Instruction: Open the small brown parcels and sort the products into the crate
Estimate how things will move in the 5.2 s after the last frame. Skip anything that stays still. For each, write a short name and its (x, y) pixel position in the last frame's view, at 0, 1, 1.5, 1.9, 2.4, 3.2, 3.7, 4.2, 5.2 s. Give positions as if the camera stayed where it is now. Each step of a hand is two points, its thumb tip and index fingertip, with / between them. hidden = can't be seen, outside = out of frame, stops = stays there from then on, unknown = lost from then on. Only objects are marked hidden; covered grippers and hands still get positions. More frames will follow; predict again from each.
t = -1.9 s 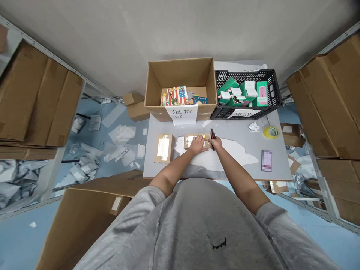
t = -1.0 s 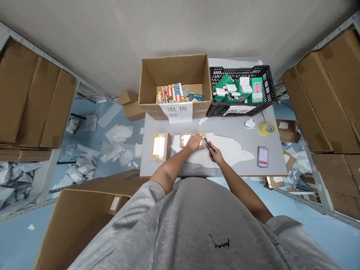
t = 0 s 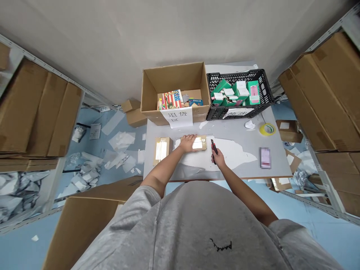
small brown cardboard parcel: (194, 143) (194, 151) (195, 149) (195, 148) (194, 149) (195, 150) stops
red and black utility knife: (214, 149) (209, 147) (211, 142) (212, 142) (207, 151) (206, 153) (207, 153) (206, 151) (211, 143)
left hand: (199, 151)/(197, 136) (192, 144)/(187, 138) (200, 149)/(196, 141) (201, 148)/(201, 139) (203, 147)/(202, 139) (204, 147)/(201, 139) (204, 146)/(201, 139) (204, 146)/(201, 139) (205, 153)/(203, 145)
right hand: (212, 149)/(212, 150) (203, 150)/(208, 147) (203, 148)/(210, 142) (208, 145)/(211, 142) (207, 153)/(207, 154) (205, 153)/(206, 149) (206, 154)/(205, 152) (206, 151)/(207, 148) (205, 147)/(210, 145)

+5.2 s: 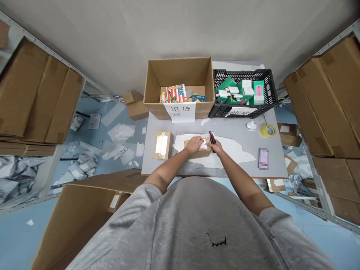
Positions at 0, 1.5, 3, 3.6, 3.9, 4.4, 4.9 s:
red and black utility knife: (212, 140) (214, 134) (224, 146) (217, 152) stops
left hand: (206, 150)/(204, 142) (208, 151)/(204, 141) (195, 148)/(191, 144) (189, 146)/(190, 137) (190, 141)/(190, 136) (190, 134)/(188, 136) (199, 141)/(198, 137)
right hand: (205, 144)/(210, 142) (205, 138)/(211, 138) (224, 148)/(225, 146) (201, 148)/(200, 145) (201, 146)/(208, 139) (204, 145)/(209, 139) (206, 145)/(210, 139)

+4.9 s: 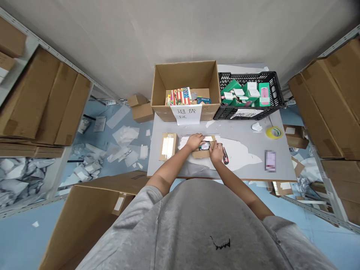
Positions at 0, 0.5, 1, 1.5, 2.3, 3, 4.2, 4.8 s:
left hand: (205, 143)/(204, 139) (200, 134)/(197, 132) (196, 145)/(192, 137) (188, 143)/(189, 140) (198, 149)/(200, 141) (194, 145)/(198, 143) (197, 148)/(200, 138) (199, 147)/(201, 141)
right hand: (212, 147)/(216, 141) (217, 146)/(216, 144) (212, 148)/(212, 139) (210, 149)/(209, 143) (207, 147)/(206, 144) (207, 147)/(207, 147) (205, 153)/(209, 135) (205, 152)/(211, 135)

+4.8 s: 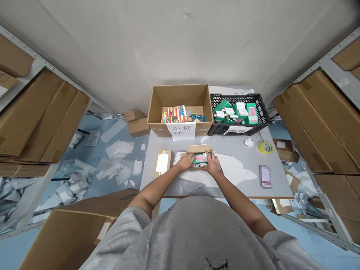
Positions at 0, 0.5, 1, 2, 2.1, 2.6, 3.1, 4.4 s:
green product box: (200, 158) (200, 157) (193, 153) (193, 152) (195, 152) (210, 151) (213, 150) (202, 143)
left hand: (195, 164)/(196, 157) (199, 160)/(197, 152) (196, 155)/(194, 144) (184, 143)/(191, 139) (185, 143)/(193, 140) (211, 148)/(209, 143) (218, 149)/(212, 145) unknown
right hand: (201, 168)/(206, 151) (201, 168)/(205, 152) (196, 166)/(204, 149) (199, 157)/(201, 147) (200, 157)/(199, 148) (215, 158)/(213, 147) (214, 160)/(218, 148) (202, 155)/(209, 142)

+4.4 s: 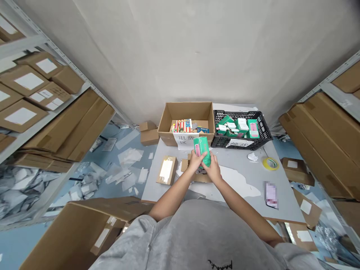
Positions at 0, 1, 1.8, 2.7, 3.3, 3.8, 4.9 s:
green product box: (202, 151) (218, 151) (234, 132) (231, 133) (233, 134) (236, 136) (224, 138)
right hand: (202, 162)/(209, 151) (219, 154)/(223, 147) (236, 134)/(238, 123) (229, 141)/(235, 131) (230, 142)/(236, 131) (232, 143)/(237, 130) (224, 144)/(229, 131)

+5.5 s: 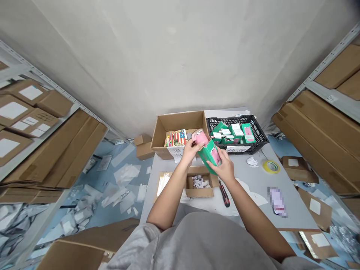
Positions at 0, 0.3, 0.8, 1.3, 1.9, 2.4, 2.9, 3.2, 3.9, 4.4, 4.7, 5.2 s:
green product box: (210, 155) (204, 163) (203, 166) (209, 170) (217, 168) (218, 169) (214, 173) (211, 171) (208, 173) (208, 174) (209, 174) (213, 174)
pink thermos bottle: (202, 140) (179, 141) (185, 165) (188, 169) (198, 169) (200, 168) (191, 169) (180, 145) (194, 157) (203, 161) (204, 161) (211, 165)
left hand: (206, 142)/(203, 140) (166, 137)/(172, 132) (183, 160)/(188, 155) (186, 167)/(190, 162) (196, 168)/(199, 162) (196, 168)/(200, 161) (185, 162)/(195, 160) (181, 149)/(170, 135) (200, 163)/(186, 142) (205, 168)/(197, 143) (210, 166)/(201, 146) (215, 165)/(211, 156)
right hand: (208, 161)/(215, 146) (203, 168)/(210, 154) (203, 166)/(206, 159) (209, 170)/(211, 163) (219, 168)/(218, 161) (220, 170)/(219, 162) (215, 175)/(220, 162) (210, 181)/(218, 166) (206, 183)/(214, 166) (206, 182)/(215, 165) (206, 182)/(216, 165) (209, 178)/(220, 164)

